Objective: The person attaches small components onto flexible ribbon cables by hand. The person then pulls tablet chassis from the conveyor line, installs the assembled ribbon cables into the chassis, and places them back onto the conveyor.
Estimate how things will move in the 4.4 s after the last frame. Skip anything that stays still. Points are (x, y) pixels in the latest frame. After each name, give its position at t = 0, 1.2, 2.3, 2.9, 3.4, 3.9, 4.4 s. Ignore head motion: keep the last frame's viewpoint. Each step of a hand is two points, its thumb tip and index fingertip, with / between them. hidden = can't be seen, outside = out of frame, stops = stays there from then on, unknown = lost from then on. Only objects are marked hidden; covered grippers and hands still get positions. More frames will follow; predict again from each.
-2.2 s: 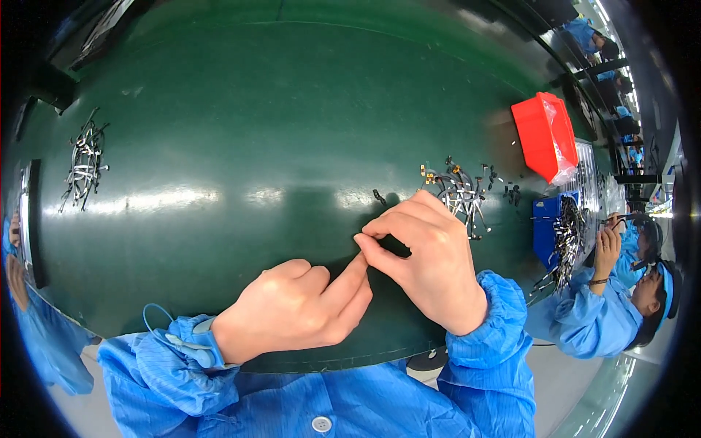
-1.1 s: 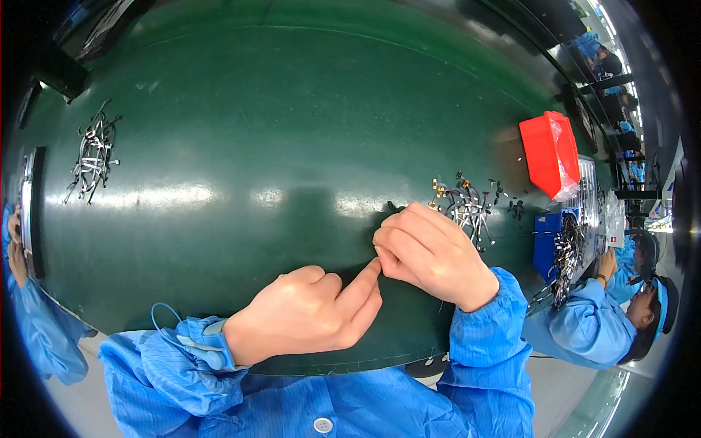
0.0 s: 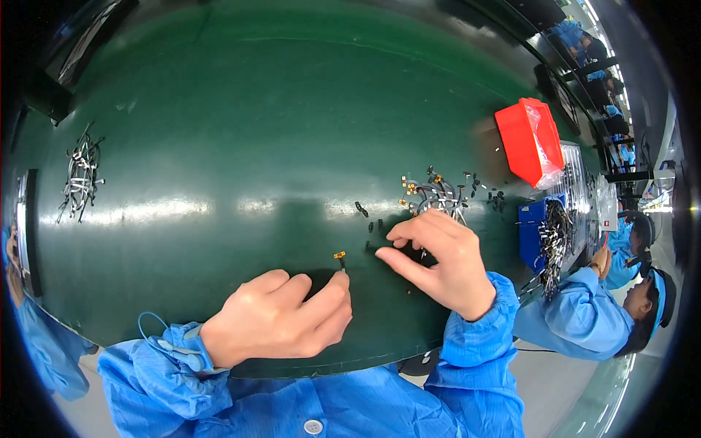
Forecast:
thin black ribbon cable: (342, 263) (341, 258) (130, 192) (117, 168) stops
left hand: (330, 302)/(324, 296) (342, 308)/(319, 298) (136, 200)/(139, 174) (374, 234)/(397, 195) (363, 255)/(387, 199) (400, 255)/(420, 199) (415, 246)/(427, 191)
right hand: (386, 254)/(398, 240) (354, 261)/(349, 250) (450, 202)/(443, 193) (434, 217)/(429, 178) (434, 223)/(432, 187) (484, 189)/(488, 163) (451, 203)/(445, 180)

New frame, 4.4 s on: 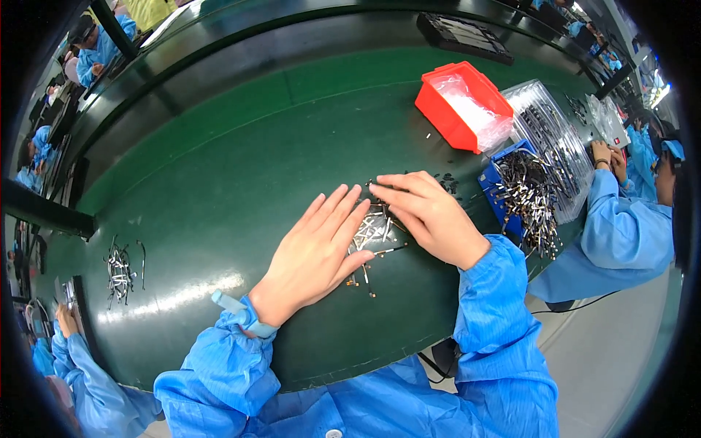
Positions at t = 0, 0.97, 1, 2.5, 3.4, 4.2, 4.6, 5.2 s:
thin black ribbon cable: hidden hidden hidden hidden (371, 206) (382, 205) stops
left hand: (372, 259)/(366, 208) (260, 292)/(260, 274) (258, 286)/(257, 268) (265, 261)/(267, 246) (365, 249)/(366, 214) (390, 266)/(377, 231) stops
right hand: (395, 209)/(377, 191) (332, 260)/(329, 253) (332, 261)/(333, 256) (355, 290)/(351, 285) (405, 197)/(406, 187) (386, 203)/(383, 191) (395, 204)/(380, 196) (389, 203)/(385, 193)

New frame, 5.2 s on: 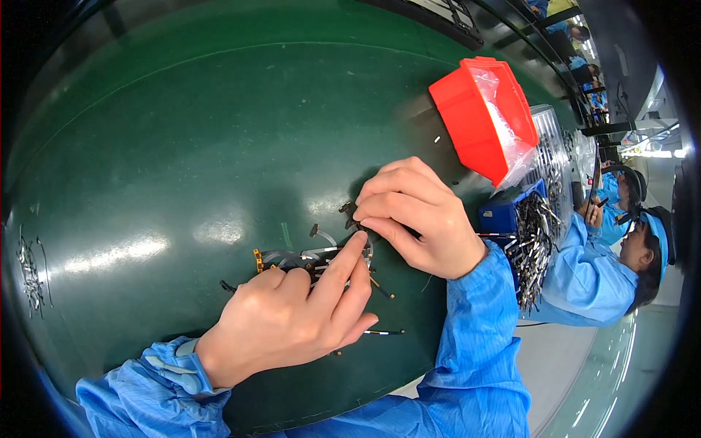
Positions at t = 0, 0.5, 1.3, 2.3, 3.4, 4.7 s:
thin black ribbon cable: (360, 229) (359, 229) (374, 248) (405, 361) (214, 406) (126, 228)
left hand: (351, 309)/(343, 262) (350, 308)/(344, 264) (348, 318)/(352, 308) (277, 371)/(298, 338) (221, 426)/(214, 413) (117, 269)/(133, 256)
right hand: (365, 223)/(366, 212) (383, 235)/(364, 218) (383, 229)/(384, 220) (431, 296)/(392, 284) (226, 430)/(217, 435) (446, 16)/(459, 13)

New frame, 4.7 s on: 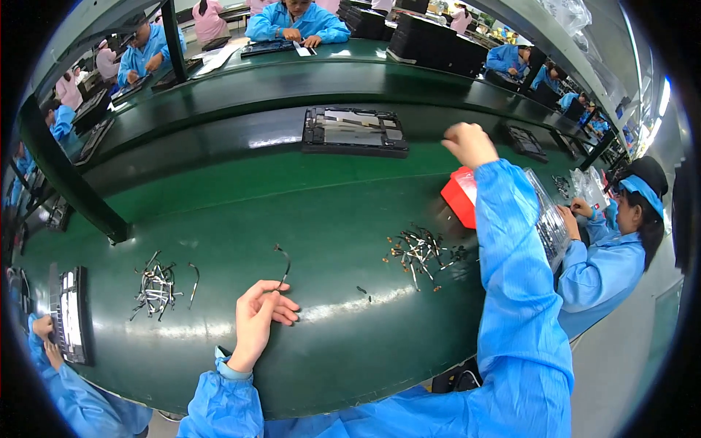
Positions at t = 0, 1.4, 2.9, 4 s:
thin black ribbon cable: (287, 268) (305, 373) (277, 331) (272, 335)
black tablet chassis: (354, 131) (311, 328) stops
left hand: (274, 290)/(286, 286) (298, 408)/(303, 395) (271, 371)/(274, 357) (298, 391)/(298, 377)
right hand: (441, 146)/(449, 139) (311, 260)/(299, 245) (290, 347)/(281, 335) (286, 352)/(275, 339)

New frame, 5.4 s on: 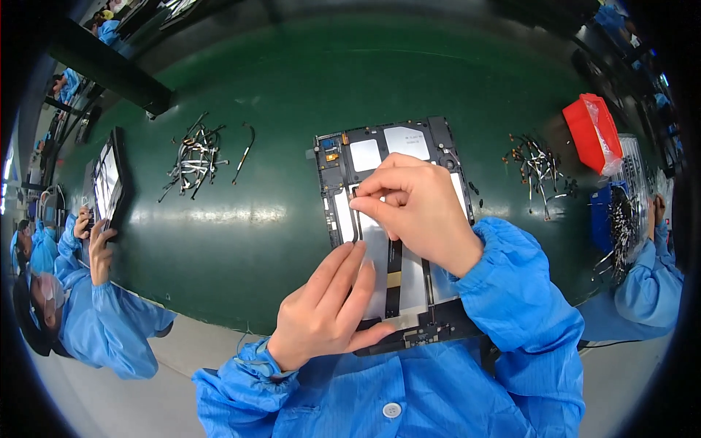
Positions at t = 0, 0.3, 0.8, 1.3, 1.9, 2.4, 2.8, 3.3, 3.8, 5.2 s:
black tablet chassis: (399, 230) (399, 230) (399, 230) (399, 230) (399, 230) (399, 230) (399, 230) (399, 230) (399, 230) (416, 22)
left hand: (395, 313)/(363, 266) (397, 318)/(363, 270) (395, 319)/(368, 270) (395, 317)/(365, 269) (395, 318)/(367, 275) (396, 319)/(364, 274) (395, 318)/(362, 272) (398, 321)/(362, 275) (399, 315)/(363, 275) (246, 132)/(237, 125)
right hand: (356, 203)/(359, 196) (358, 203)/(360, 196) (355, 202)/(357, 193) (369, 244)/(354, 227) (359, 198)/(363, 188) (357, 193)/(363, 185) (356, 195)/(365, 187) (357, 195)/(366, 187) (385, 217)/(379, 201) (455, 25)/(466, 3)

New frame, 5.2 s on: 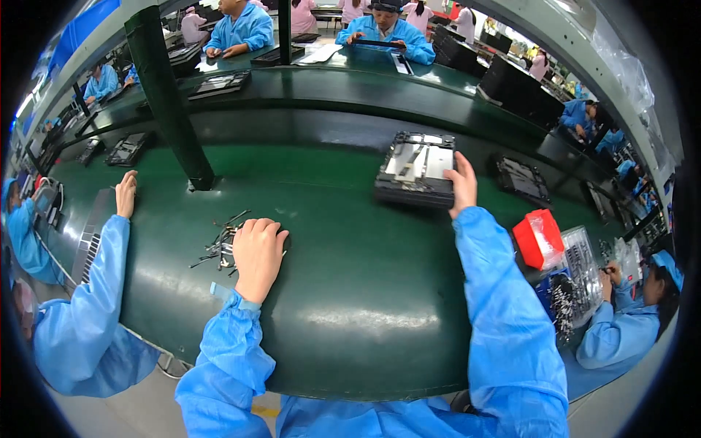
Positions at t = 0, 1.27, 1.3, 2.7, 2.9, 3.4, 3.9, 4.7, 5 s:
thin black ribbon cable: hidden (398, 262) (399, 260) (392, 266) (396, 270) (408, 267) (411, 265) (412, 271) (401, 259)
black tablet chassis: (417, 169) (387, 132) stops
black tablet chassis: (521, 178) (521, 178) (521, 178) (521, 178) (521, 178) (521, 178) (521, 178) (495, 165) (492, 164)
left hand: (282, 233)/(276, 225) (384, 275)/(397, 271) (384, 276)/(397, 272) (383, 279)/(390, 261) (381, 284)/(392, 264) (383, 288)/(398, 272) (388, 290)/(402, 278) (396, 285)/(407, 273) (385, 274)/(393, 264)
right hand: (444, 171)/(454, 151) (401, 246)/(394, 238) (400, 247)/(394, 238) (399, 266)/(395, 256) (400, 272)/(397, 259) (530, 201)/(523, 201) (551, 230)/(554, 228) (491, 187)/(515, 187) (489, 165)/(504, 177)

